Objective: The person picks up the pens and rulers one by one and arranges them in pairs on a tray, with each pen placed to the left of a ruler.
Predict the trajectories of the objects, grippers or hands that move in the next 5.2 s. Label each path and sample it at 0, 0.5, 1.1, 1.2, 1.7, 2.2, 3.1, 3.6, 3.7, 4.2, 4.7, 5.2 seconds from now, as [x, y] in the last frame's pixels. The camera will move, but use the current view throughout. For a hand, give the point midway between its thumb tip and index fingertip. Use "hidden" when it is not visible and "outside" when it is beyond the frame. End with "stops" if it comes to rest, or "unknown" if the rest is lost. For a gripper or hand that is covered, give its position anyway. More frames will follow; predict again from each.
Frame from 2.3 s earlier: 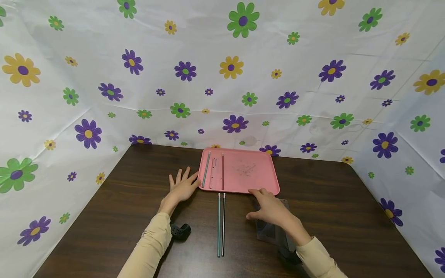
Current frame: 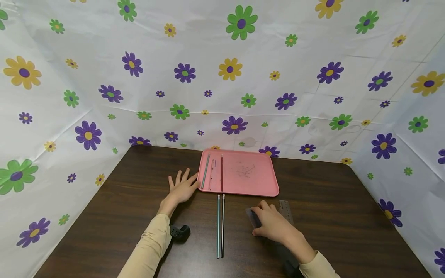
purple transparent protractor: [255, 221] [250, 222] [245, 225] [244, 225] [249, 223] [249, 222] [250, 221] [251, 219] [251, 218] [250, 213] [248, 206] [245, 194]
right hand: [255, 222] [250, 222] [248, 217] [248, 217] [252, 222] [251, 220] [250, 220] [248, 218] [247, 217] [245, 209] [245, 199] [243, 186]

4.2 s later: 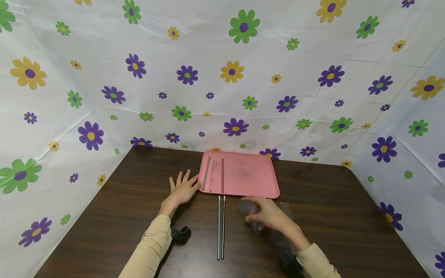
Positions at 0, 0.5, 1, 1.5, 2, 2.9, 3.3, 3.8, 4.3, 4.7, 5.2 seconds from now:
purple transparent protractor: [250, 215] [248, 208] [246, 196] [243, 186] [239, 181] [234, 178] [232, 177] stops
right hand: [246, 210] [246, 201] [243, 188] [240, 180] [238, 174] [234, 173] [235, 175] [234, 180] stops

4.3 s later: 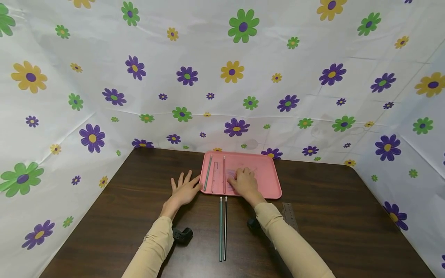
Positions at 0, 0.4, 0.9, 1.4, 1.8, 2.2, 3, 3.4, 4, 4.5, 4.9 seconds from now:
right hand: [235, 181] [235, 181] [235, 181] [227, 184] [223, 189] [219, 197] [218, 208] [218, 215] [217, 215] [215, 210] [216, 207]

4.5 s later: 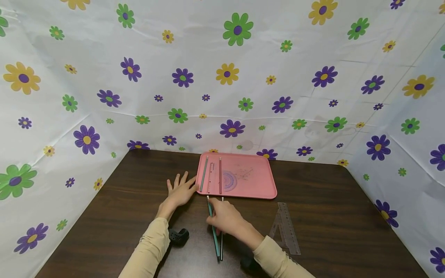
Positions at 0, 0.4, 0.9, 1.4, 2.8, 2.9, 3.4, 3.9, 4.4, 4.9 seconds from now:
green pencil with white tip: [213, 229] [214, 224] [219, 212] [225, 205] [241, 180] [240, 180] stops
right hand: [211, 211] [212, 207] [217, 202] [225, 195] [243, 174] [243, 174] [243, 175] [242, 177] [243, 178] [241, 182]

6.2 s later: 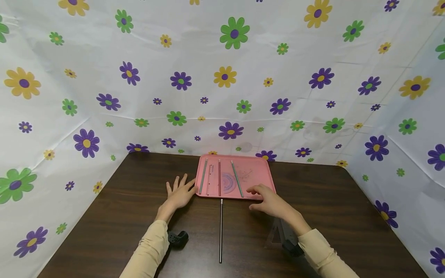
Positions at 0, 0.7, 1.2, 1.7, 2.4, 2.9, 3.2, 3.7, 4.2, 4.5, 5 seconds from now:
tinted transparent triangle ruler: [276, 234] [276, 234] [276, 234] [277, 232] [274, 233] [270, 232] [268, 231] [266, 225] [263, 218] [260, 212] [257, 203]
right hand: [251, 200] [271, 226] [276, 239] [277, 242] [274, 240] [269, 238] [267, 237] [266, 229] [264, 221] [262, 214] [259, 204]

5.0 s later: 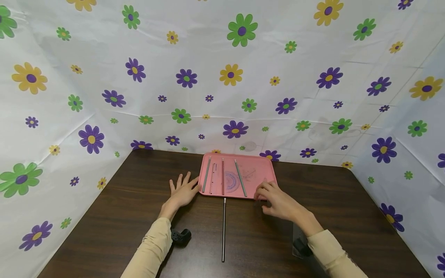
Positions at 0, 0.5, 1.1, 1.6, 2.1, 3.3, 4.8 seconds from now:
tinted transparent triangle ruler: [262, 203] [258, 194] [253, 187] [251, 185] [249, 184] [249, 180] [249, 179]
right hand: [263, 204] [258, 196] [253, 191] [252, 191] [250, 190] [252, 194] [237, 190]

